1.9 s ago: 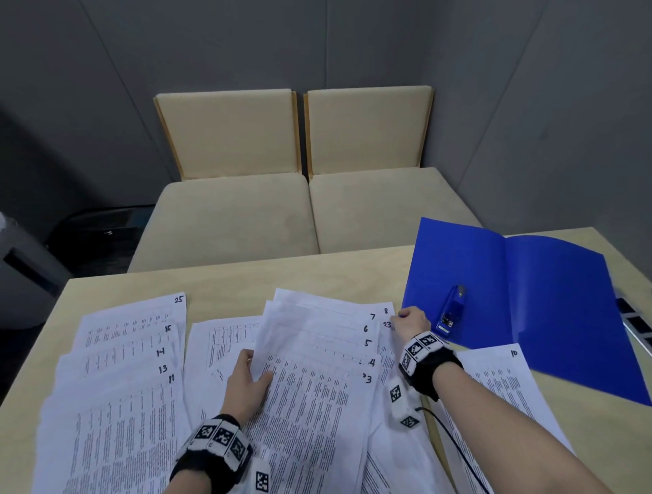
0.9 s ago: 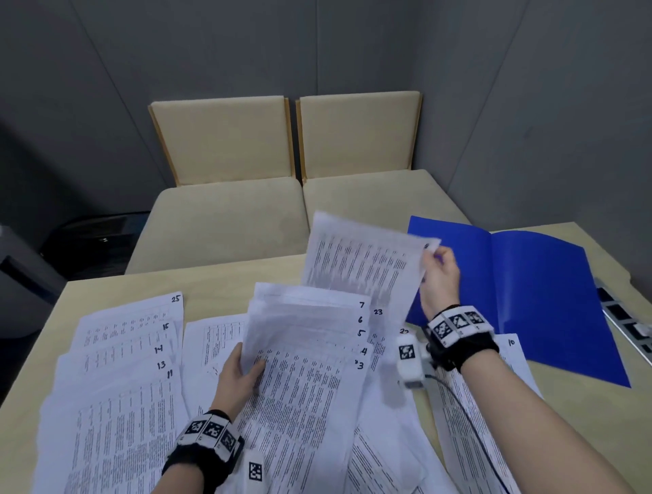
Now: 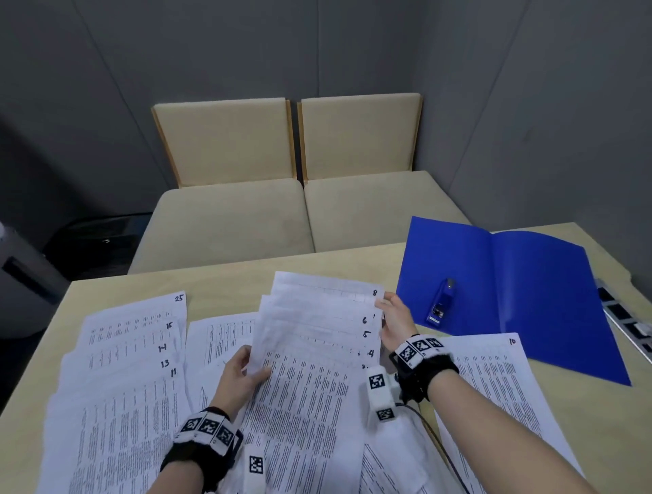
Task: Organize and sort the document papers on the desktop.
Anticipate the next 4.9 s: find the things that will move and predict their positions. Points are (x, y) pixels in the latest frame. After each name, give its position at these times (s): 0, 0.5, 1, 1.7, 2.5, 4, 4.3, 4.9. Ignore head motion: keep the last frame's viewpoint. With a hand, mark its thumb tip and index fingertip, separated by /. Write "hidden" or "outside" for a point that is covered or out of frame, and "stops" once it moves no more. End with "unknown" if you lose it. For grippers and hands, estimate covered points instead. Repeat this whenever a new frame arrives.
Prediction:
stack of printed pages numbered from 3: (311, 392) (311, 393) (308, 392) (301, 385) (332, 365) (519, 419) (514, 412) (521, 417)
printed page numbered 8: (328, 287) (327, 289) (330, 289) (320, 283) (344, 253) hidden hidden hidden
printed page numbered 10: (504, 397) (504, 397) (504, 397) (504, 397) (525, 420) hidden hidden hidden
left hand: (270, 370)/(265, 358) (270, 374)/(267, 361) (268, 375)/(269, 355) (263, 376)/(269, 352) (292, 335)/(285, 310) (469, 380)/(454, 356) (452, 358)/(450, 347) (296, 395)/(268, 341)
right hand: (376, 307)/(375, 302) (377, 308)/(380, 307) (381, 318)/(382, 313) (370, 299)/(370, 300) (498, 396)/(550, 380) (567, 382)/(574, 359) (558, 360)/(555, 337) (373, 394)/(380, 365)

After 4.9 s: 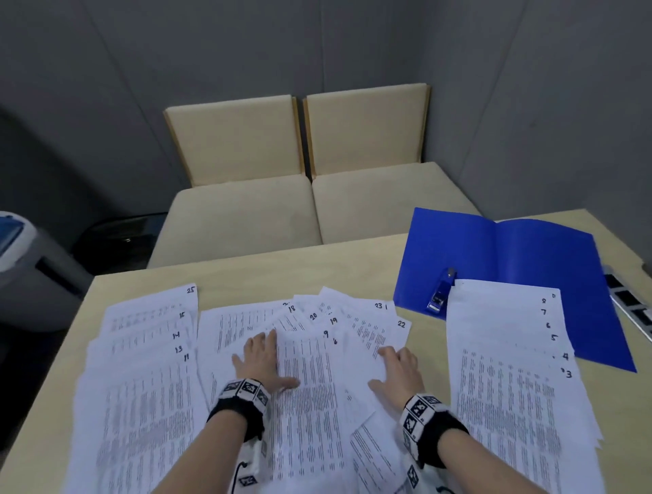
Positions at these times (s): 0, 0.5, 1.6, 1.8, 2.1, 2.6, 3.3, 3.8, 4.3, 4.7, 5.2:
stack of printed pages numbered from 3: (517, 392) (517, 392) (517, 392) (517, 392) (517, 392) (517, 392) (517, 392) (517, 381) (517, 379) (521, 388) (527, 391)
printed page numbered 9: (306, 407) (293, 414) (317, 424) (320, 429) (319, 438) (336, 442) (407, 352) (431, 316) (459, 193) (505, 243) (520, 292)
printed pages numbered 16–18: hidden hidden (309, 349) (308, 347) (296, 347) (309, 366) hidden hidden hidden hidden hidden
left hand: (299, 379)/(272, 329) (291, 378)/(280, 349) (276, 347)/(267, 350) (277, 345)/(268, 350) (276, 339)/(273, 349) (280, 356)/(290, 354) (364, 323)/(360, 303) (378, 294)/(384, 280) (416, 204)/(411, 194) (454, 235)/(457, 225) (472, 305)/(476, 303)
right hand: (372, 378)/(379, 351) (356, 364)/(360, 342) (378, 367)/(372, 371) (382, 368)/(381, 372) (381, 374)/(376, 378) (380, 376)/(380, 378) (477, 334)/(476, 317) (534, 302)/(517, 292) (541, 310)/(542, 311) (559, 321)/(560, 318) (556, 323)/(557, 322)

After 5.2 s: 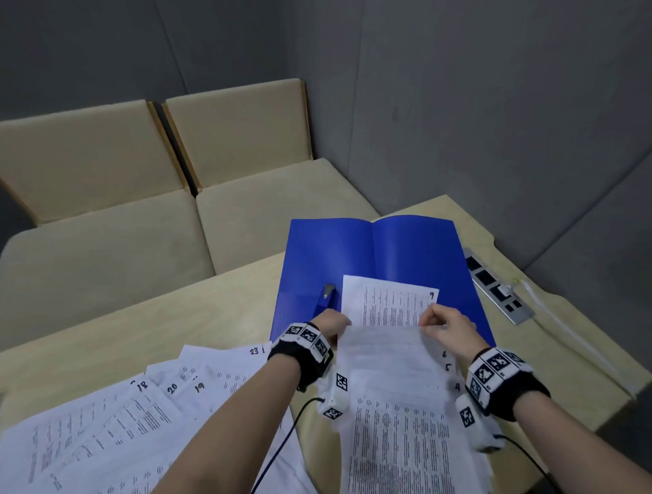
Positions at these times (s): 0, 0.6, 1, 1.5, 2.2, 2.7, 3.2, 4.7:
printed page numbered 9: (387, 306) (396, 319) (400, 327) (384, 315) stops
printed pages numbered 16–18: hidden (154, 469) (154, 469) (154, 469) (154, 469) outside outside outside
left hand: (350, 324)/(352, 323) (349, 331)/(349, 339) (352, 342)/(346, 351) (341, 329)/(335, 323) (155, 470)/(136, 432) (125, 481)/outside outside outside/(71, 492)
right hand: (424, 329)/(423, 330) (446, 326)/(440, 318) (446, 324)/(445, 324) (430, 299)/(432, 295) (239, 451)/(230, 453) (207, 460)/(223, 458) (244, 437)/(240, 447) (211, 470)/(215, 455)

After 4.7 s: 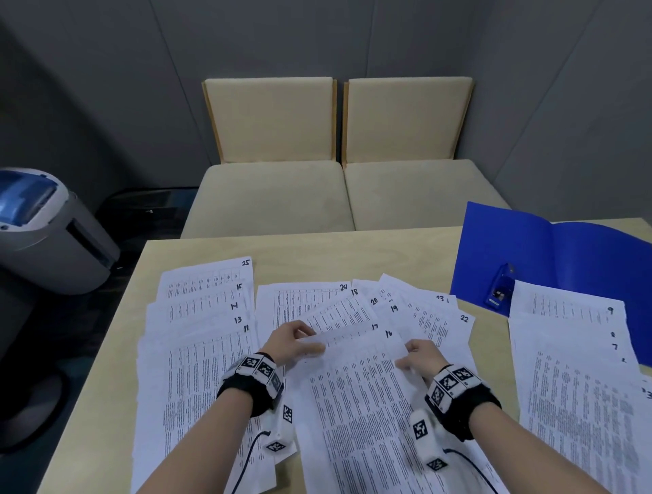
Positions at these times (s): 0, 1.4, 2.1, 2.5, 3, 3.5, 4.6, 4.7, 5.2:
printed pages numbered 16–18: (367, 413) (364, 387) (356, 356) (341, 334) (263, 252) (223, 278) (229, 290) (231, 286) (207, 286)
stack of printed pages numbered from 11: (194, 377) (194, 377) (194, 377) (216, 371) (210, 373) (212, 369) (211, 371) (215, 369) (205, 386)
left hand: (324, 346)/(316, 338) (313, 340)/(310, 320) (222, 283)/(230, 264) (209, 290)/(219, 288) (204, 287)/(212, 289) (209, 290)/(214, 290) (212, 298)/(216, 296) (214, 295)/(218, 292) (229, 291)/(238, 265)
right hand: (399, 370)/(408, 359) (378, 332)/(382, 323) (372, 304)/(370, 298) (356, 278)/(353, 274) (299, 229)/(305, 222) (245, 303)/(253, 292) (240, 278)/(244, 274) (246, 272)/(249, 270) (297, 272)/(293, 262)

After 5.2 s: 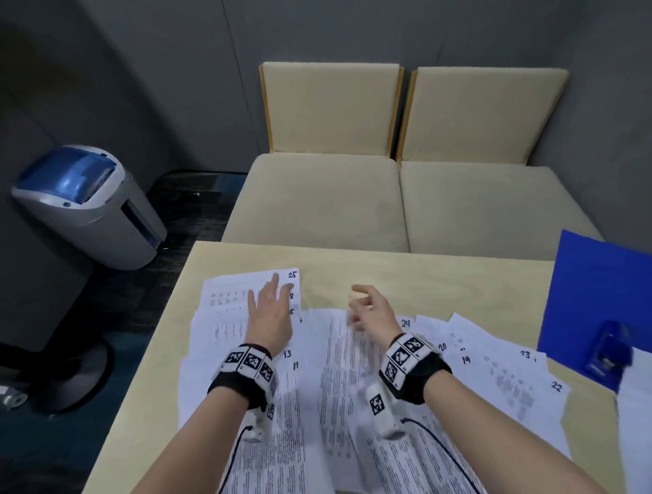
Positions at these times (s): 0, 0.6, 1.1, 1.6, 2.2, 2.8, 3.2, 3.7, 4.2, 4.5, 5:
stack of printed pages numbered from 11: (267, 407) (267, 407) (267, 407) (267, 407) (261, 457) outside outside (266, 489) stops
printed page numbered 12: (407, 448) (407, 448) outside outside (396, 363) (317, 417) (289, 393) (286, 379) stops
printed pages numbered 19–22: (469, 387) (469, 387) (469, 387) (469, 387) (469, 387) (469, 387) (469, 387) (469, 387) (462, 473) (454, 463) (451, 460)
left hand: (278, 314)/(289, 285) (414, 422)/(404, 386) (408, 419)/(404, 422) (283, 395)/(283, 358) (272, 388)/(283, 363) (259, 389)/(264, 397) (248, 391)/(264, 388) (417, 397)/(413, 370) (426, 406)/(417, 411) (420, 393)/(395, 364) (400, 406)/(391, 370)
right hand: (355, 302)/(351, 289) (472, 423)/(486, 412) (481, 424)/(514, 435) (504, 410)/(489, 391) (464, 348)/(459, 329) (339, 377)/(328, 362) (299, 395)/(296, 388) (504, 421)/(501, 406) (509, 405)/(512, 400) (504, 401)/(511, 407) (492, 393)/(497, 397)

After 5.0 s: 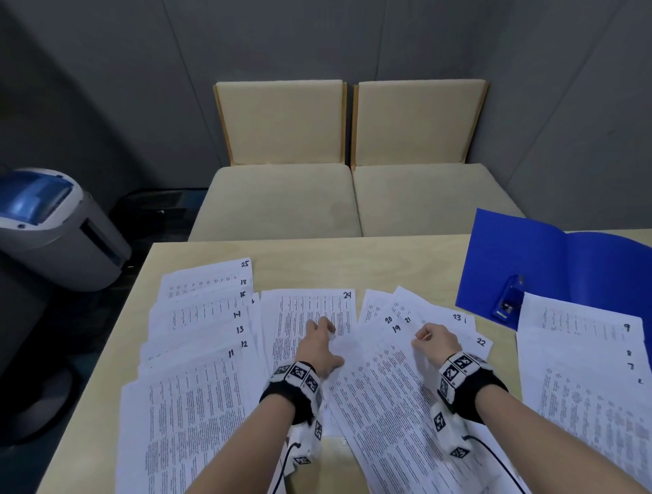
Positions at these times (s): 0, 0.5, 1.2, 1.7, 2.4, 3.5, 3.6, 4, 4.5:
printed pages numbered 19–22: (392, 407) (396, 409) (419, 424) (422, 430) (424, 420) (427, 409) (429, 406) (438, 408) (434, 410)
left hand: (341, 361)/(332, 333) (344, 362)/(341, 354) (352, 351)/(346, 337) (356, 356)/(352, 346) (389, 311)/(391, 295) (388, 316)/(384, 314) (383, 328)/(386, 320) (389, 326)/(393, 322) (392, 304)/(393, 302)
right hand: (416, 340)/(419, 342) (406, 343)/(415, 332) (435, 365)/(443, 366) (431, 363)/(451, 360) (454, 387)/(465, 392) (449, 385)/(462, 375) (452, 382)/(464, 371) (464, 385)/(472, 383) (460, 391)/(463, 386)

